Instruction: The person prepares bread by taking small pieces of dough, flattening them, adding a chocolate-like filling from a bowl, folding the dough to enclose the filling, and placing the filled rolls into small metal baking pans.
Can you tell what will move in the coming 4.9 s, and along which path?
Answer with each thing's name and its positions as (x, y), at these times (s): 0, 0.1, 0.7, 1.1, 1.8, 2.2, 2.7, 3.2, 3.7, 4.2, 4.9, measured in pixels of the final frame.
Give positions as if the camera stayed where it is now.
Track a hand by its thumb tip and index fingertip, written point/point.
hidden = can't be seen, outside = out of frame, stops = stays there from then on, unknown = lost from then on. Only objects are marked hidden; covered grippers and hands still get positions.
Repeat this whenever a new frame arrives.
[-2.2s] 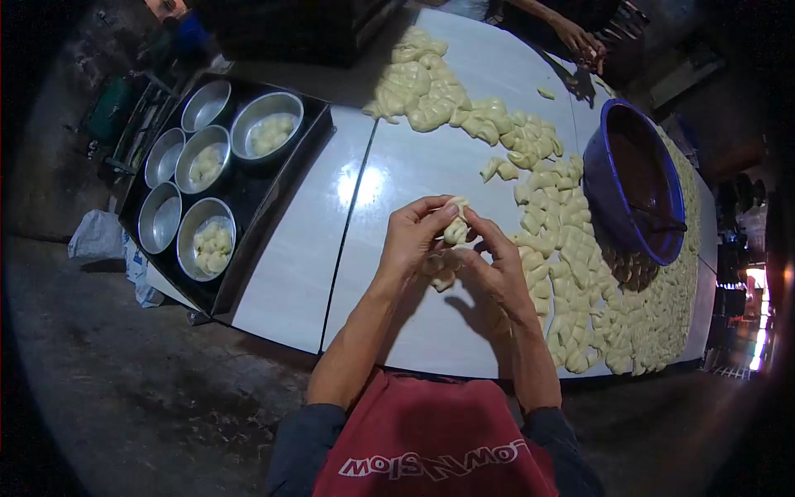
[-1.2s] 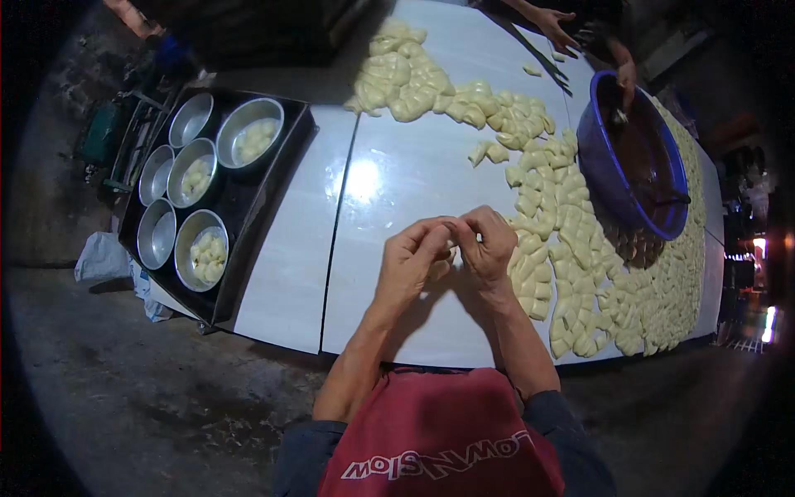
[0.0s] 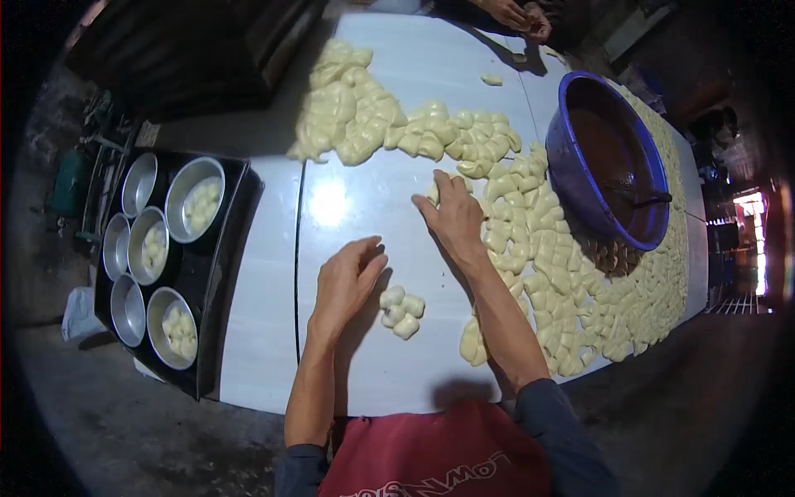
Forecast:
dough piece: (460, 185) (442, 188) (504, 234) (447, 243) (447, 258) (415, 242) (456, 250) (510, 268) (575, 265) (603, 228) (602, 235)
small dough lump: (434, 193) (437, 189) (485, 226) (418, 245) (358, 239) (380, 237) (366, 242) stops
left hand: (384, 257)/(377, 240) (393, 232)/(389, 213) (490, 244)/(492, 218) (422, 248)/(420, 232) (352, 243)/(356, 221) (379, 240)/(382, 224) (446, 261)/(436, 226) (482, 265)/(479, 249) (575, 275)/(563, 226) (575, 239)/(563, 208) (594, 274)/(569, 211)
right hand: (424, 193)/(439, 181) (431, 189)/(441, 179) (522, 216)/(505, 217) (436, 240)/(437, 231) (431, 252)/(431, 243) (404, 238)/(406, 227) (455, 247)/(445, 229) (501, 256)/(502, 250) (576, 254)/(568, 244) (615, 212)/(608, 205) (625, 223)/(615, 216)

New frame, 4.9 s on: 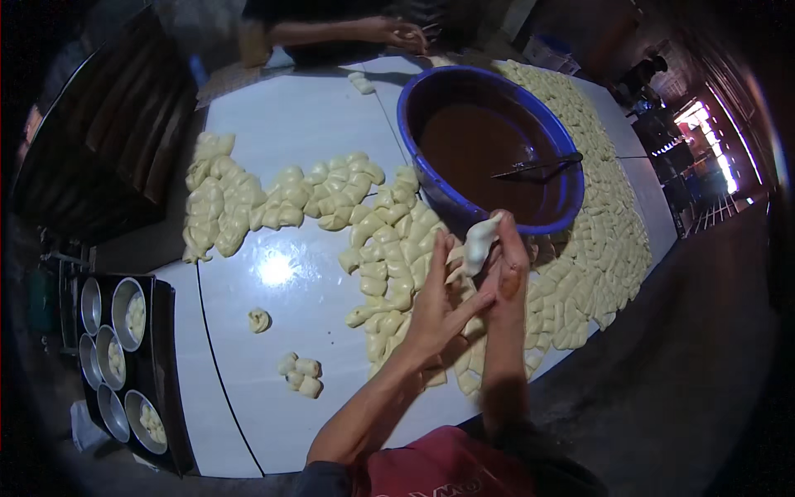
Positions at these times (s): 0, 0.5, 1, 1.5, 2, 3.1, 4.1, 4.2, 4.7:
dough piece: (481, 244) (472, 196) (470, 171) (374, 282) (318, 313) (267, 354) hidden hidden hidden
small dough lump: (258, 321) (258, 321) (258, 321) (258, 321) (258, 321) (258, 321) (268, 343) (281, 354) (335, 426)
left hand: (485, 289)/(438, 230) (435, 292)/(428, 265) (420, 297)/(417, 278) (354, 290)/(374, 279) (317, 321)/(316, 303) (253, 350)/(263, 338) (278, 358)/(267, 343) (296, 361)/(286, 346) (338, 438)/(322, 410)
right hand: (514, 216)/(500, 213) (465, 191)/(471, 192) (464, 148)/(464, 157) (381, 252)/(373, 246) (324, 324)/(320, 308) (267, 346)/(263, 335) (272, 325)/(268, 323) (288, 342)/(282, 342) (404, 403)/(416, 385)

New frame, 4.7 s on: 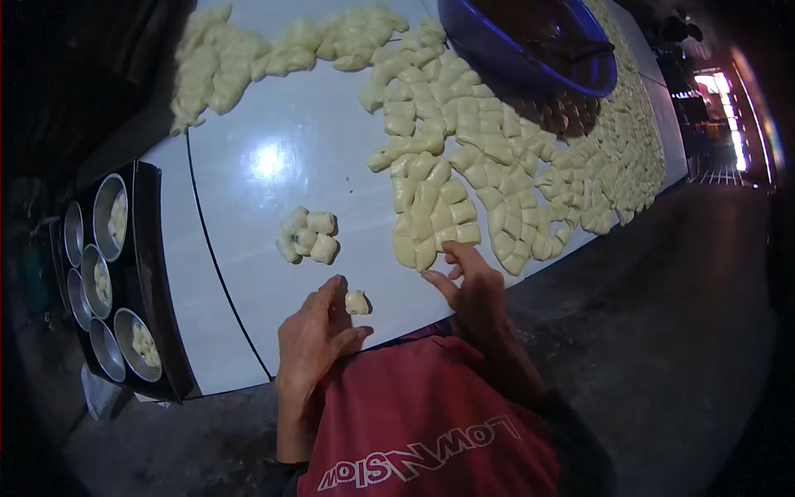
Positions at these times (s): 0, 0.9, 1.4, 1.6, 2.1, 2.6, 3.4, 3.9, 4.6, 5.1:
dough piece: (467, 234) (553, 279) (507, 227) (513, 214) (561, 85) (514, 64) (432, 121) (372, 145) (374, 175) (373, 212)
left hand: (356, 319)/(337, 283) (452, 226)/(463, 208) (483, 252)/(477, 222) (540, 250)/(520, 166) (528, 172)/(498, 123) (476, 159)/(469, 149) (407, 130)/(415, 126) (359, 150)/(357, 135) (364, 186)/(365, 168) (370, 206)/(378, 195)
right hand: (431, 270)/(445, 248) (559, 279)/(562, 267) (509, 229)/(515, 212) (517, 214)/(520, 195) (578, 73)/(571, 68) (501, 50)/(498, 54) (458, 100)/(445, 89) (372, 165)/(371, 153) (371, 193)/(377, 169) (367, 186)/(376, 190)

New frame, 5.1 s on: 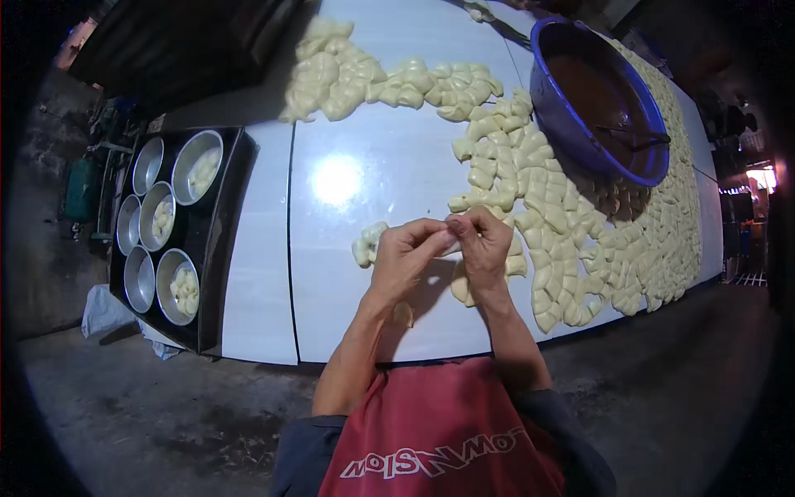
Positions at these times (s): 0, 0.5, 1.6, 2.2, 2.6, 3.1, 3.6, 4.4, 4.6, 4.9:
cluster of filled dough rolls: (368, 246) (368, 246) (381, 251) (382, 244) (294, 246) (152, 286) (148, 278) stops
dough piece: (450, 241) (387, 311) (371, 269) hidden hidden hidden hidden hidden hidden hidden
dough piece: hidden hidden hidden hidden hidden hidden hidden (505, 300) (542, 306) (525, 287)
left hand: (448, 236)/(455, 229) (377, 288)/(387, 293) (383, 276)/(346, 235) (395, 267)/(360, 230) (307, 267)/(279, 230) (159, 293)/(138, 271) (159, 295)/(140, 277) (478, 304)/(497, 273) (480, 304)/(496, 271) (526, 300)/(521, 273)
right hand: (451, 218)/(454, 225) (396, 315)/(394, 296) (400, 249)/(401, 212) (402, 243)/(397, 209) (306, 238)/(295, 218) (147, 269)/(147, 259) (256, 207)/(262, 197) (513, 301)/(515, 296) (550, 303)/(548, 293) (534, 294)/(529, 274)

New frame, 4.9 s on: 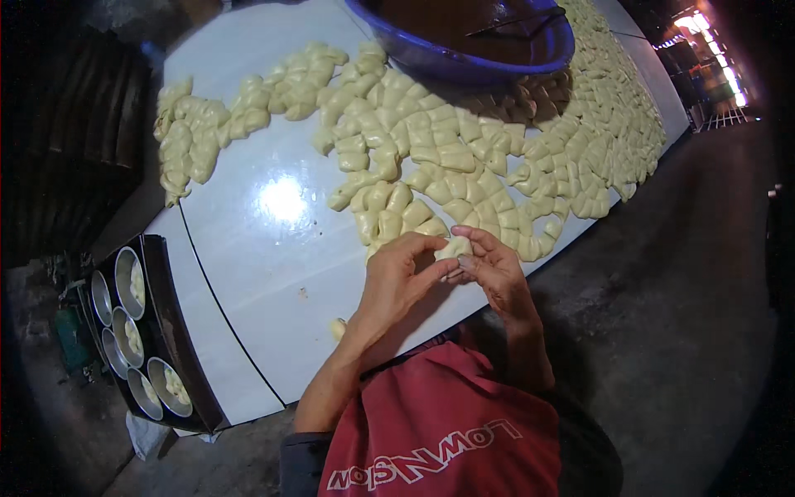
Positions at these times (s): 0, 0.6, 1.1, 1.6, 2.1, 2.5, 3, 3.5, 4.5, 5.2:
dough piece: (453, 251) (477, 218) (462, 51) (471, 39) (361, 175) (287, 218) (276, 241) (290, 265) hidden (287, 282)
dough piece: hidden hidden hidden hidden hidden hidden hidden hidden (398, 273) (417, 268)
left hand: (454, 268)/(440, 238) (522, 246)/(478, 158) (441, 182)/(432, 162) (446, 186)/(439, 168) (329, 185)/(347, 180) (281, 228)/(282, 212) (269, 250)/(274, 233) (287, 262)/(290, 249) (331, 282)/(319, 255) (420, 278)/(414, 259)
right hand: (468, 253)/(456, 232) (491, 202)/(481, 184) (456, 48)/(457, 48) (453, 21)/(453, 30) (376, 154)/(366, 139) (300, 231)/(295, 219) (288, 254)/(276, 233) (277, 248)/(294, 240) (404, 283)/(420, 263) (433, 271)/(427, 244)

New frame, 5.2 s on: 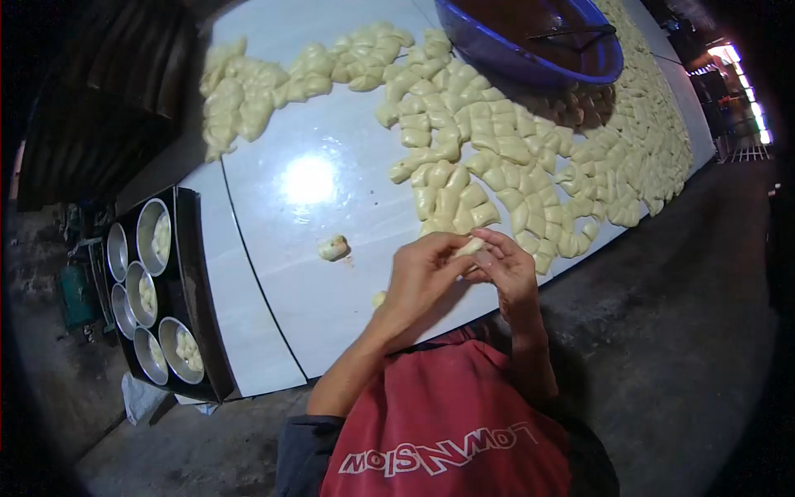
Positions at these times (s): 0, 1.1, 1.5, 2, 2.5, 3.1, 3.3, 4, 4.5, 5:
dough piece: (468, 248) (510, 134) (511, 62) (521, 45) (422, 156) (374, 198) (375, 183) (331, 234) (324, 232) (324, 232)
dough piece: hidden hidden hidden hidden hidden hidden hidden hidden (429, 252) (471, 290)
left hand: (473, 258)/(467, 240) (525, 160)/(495, 121) (472, 158)/(470, 147) (482, 143)/(481, 135) (402, 159)/(406, 151) (361, 173)/(368, 171) (367, 187)/(371, 175) (314, 216)/(326, 213) (319, 226)/(311, 214) (443, 231)/(453, 217)
right hand: (483, 253)/(476, 229) (534, 106)/(530, 98) (509, 55)/(510, 57) (509, 21)/(507, 26) (428, 170)/(428, 130) (385, 210)/(373, 191) (383, 197)/(377, 182) (332, 229)/(325, 211) (429, 218)/(434, 212) (485, 286)/(483, 274)

